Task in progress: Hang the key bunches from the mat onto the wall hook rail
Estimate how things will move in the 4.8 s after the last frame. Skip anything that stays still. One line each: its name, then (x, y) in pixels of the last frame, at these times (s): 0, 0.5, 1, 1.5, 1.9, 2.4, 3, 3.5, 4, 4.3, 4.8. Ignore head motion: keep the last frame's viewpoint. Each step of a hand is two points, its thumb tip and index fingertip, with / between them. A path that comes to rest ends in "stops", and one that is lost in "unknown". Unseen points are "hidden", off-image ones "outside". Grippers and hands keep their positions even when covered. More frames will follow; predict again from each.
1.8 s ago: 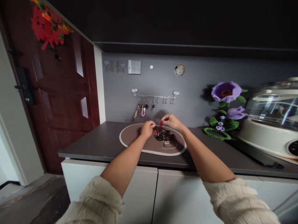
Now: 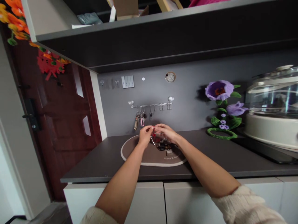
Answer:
key bunch with red strap: (153, 135) (156, 133) (157, 117) (156, 114) (158, 117) (157, 117) stops
left hand: (154, 127)/(154, 127) (153, 127)/(153, 126) (151, 127)/(152, 130) (151, 128)/(152, 131) (151, 128)/(152, 132) (151, 128)/(152, 132) (155, 131)/(156, 133) (156, 134)/(157, 135) stops
right hand: (156, 128)/(156, 127) (155, 124)/(156, 125) (156, 110)/(155, 112) (156, 108)/(155, 107) (158, 111)/(156, 111) (159, 115)/(157, 113) (162, 125)/(162, 126) (168, 134)/(166, 132) (167, 136)/(165, 135) (167, 135)/(166, 136) (164, 132)/(163, 132)

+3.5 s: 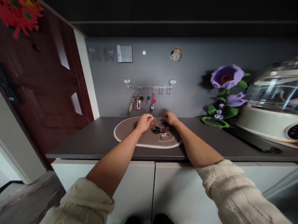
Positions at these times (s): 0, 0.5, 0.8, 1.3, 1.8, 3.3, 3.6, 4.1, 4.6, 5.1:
small silver key on ring: (160, 120) (160, 120) (160, 120) (158, 117) (159, 112) hidden (159, 98) stops
left hand: (152, 118)/(154, 119) (152, 119)/(154, 120) (152, 119)/(153, 120) (152, 119)/(153, 119) (154, 118)/(156, 119) (154, 117)/(155, 120) (154, 117)/(155, 119) (154, 122)/(157, 122) (154, 128)/(157, 128) (153, 123)/(155, 124)
right hand: (164, 119)/(162, 117) (163, 120)/(161, 120) (163, 120)/(162, 120) (161, 116)/(159, 116) (159, 109)/(159, 110) unknown

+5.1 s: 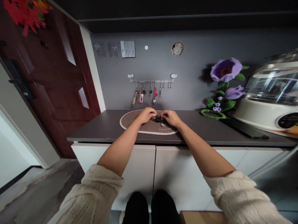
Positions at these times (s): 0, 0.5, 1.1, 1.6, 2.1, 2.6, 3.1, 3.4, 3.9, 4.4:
key bunch with brown leather fob: (158, 119) (157, 114) (157, 114) (160, 112) (168, 100) (167, 96) (167, 97) (166, 97) stops
left hand: (155, 114)/(157, 116) (155, 109)/(156, 107) (158, 108)/(156, 104) (157, 108)/(158, 108) (157, 109)/(158, 111) (156, 110)/(157, 112) (155, 110)/(157, 111) (155, 110)/(157, 111) (157, 112)/(158, 112) (157, 114)/(159, 114)
right hand: (162, 116)/(160, 117) (160, 111)/(158, 111) (159, 111)/(158, 112) (164, 106)/(163, 108) (171, 90)/(171, 91) (168, 85)/(168, 87) (168, 88)/(167, 90) (168, 89)/(166, 91) (167, 94)/(164, 95) (165, 113)/(164, 113)

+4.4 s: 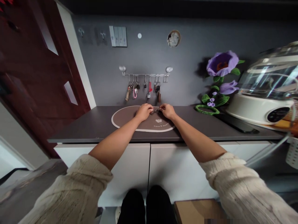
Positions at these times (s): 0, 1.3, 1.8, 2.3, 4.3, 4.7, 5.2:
black-headed key bunch: (158, 110) (155, 110) (155, 109) (155, 107) (164, 90) stops
left hand: (152, 110)/(154, 110) (153, 109)/(154, 108) (152, 105)/(154, 107) (153, 104)/(154, 104) (149, 104)/(150, 106) (148, 106)/(150, 107) (148, 109)/(150, 109)
right hand: (160, 109)/(159, 108) (158, 107)/(156, 106) (156, 105)/(155, 104) (157, 103)/(158, 105) (166, 88)/(165, 88) (158, 102)/(158, 103) (152, 114)/(153, 115)

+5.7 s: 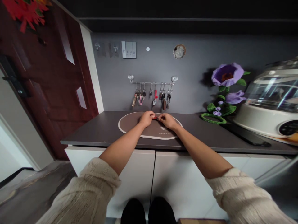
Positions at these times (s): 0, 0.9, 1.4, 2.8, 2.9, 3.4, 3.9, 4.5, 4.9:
key with orange-red tag: (156, 118) (161, 116) (169, 108) (173, 96) stops
left hand: (153, 116)/(155, 116) (155, 116)/(157, 117) (156, 116)/(157, 118) (155, 117)/(157, 119) (155, 116)/(156, 118) (155, 111)/(149, 101) (149, 123)/(140, 103) (144, 111)/(134, 100) (144, 98)/(134, 94)
right hand: (159, 119)/(158, 120) (164, 111)/(163, 113) (171, 103)/(171, 106) (175, 94)/(174, 94) (176, 95)/(174, 96) (166, 109)/(166, 105) (161, 121)/(171, 105) (163, 116)/(168, 104) (166, 98)/(178, 94)

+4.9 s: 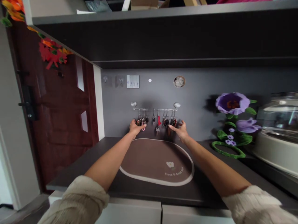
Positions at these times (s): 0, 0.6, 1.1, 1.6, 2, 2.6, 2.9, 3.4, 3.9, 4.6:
key bunch with red strap: (158, 124) (159, 122) (163, 122) (163, 112) (163, 130) (163, 163) stops
key bunch with brown leather fob: (168, 126) (164, 122) (170, 117) (168, 106) (169, 125) (171, 159) stops
black-headed key bunch: (172, 122) (168, 121) (174, 117) (171, 105) (168, 123) (163, 151) stops
key with orange-red tag: (176, 123) (172, 120) (178, 116) (174, 104) hidden hidden hidden (170, 147) hidden hidden
key bunch with long tan fob: (138, 123) (142, 119) (139, 117) (143, 105) hidden hidden hidden hidden hidden hidden
key bunch with pink loop: (143, 125) (153, 124) (147, 125) (148, 115) (135, 151) (137, 154) (134, 155) stops
keys with round black fob: (147, 120) (148, 120) (145, 117) (149, 106) (143, 141) (145, 155) stops
small black key on ring: (154, 120) (154, 120) (154, 120) (154, 120) (154, 120) (154, 120) (155, 117) (156, 108) (153, 144) (151, 155)
left hand: (146, 125)/(136, 120) (153, 118)/(143, 118) (148, 116)/(143, 115) (153, 108)/(146, 104) (148, 146)/(145, 140) (144, 146)/(141, 147) (143, 144)/(141, 146) (141, 142)/(140, 144) (144, 143)/(142, 137) (135, 133)/(134, 150)
right hand: (169, 125)/(181, 120) (158, 121)/(177, 120) (165, 118)/(180, 114) (164, 109)/(174, 101) unknown

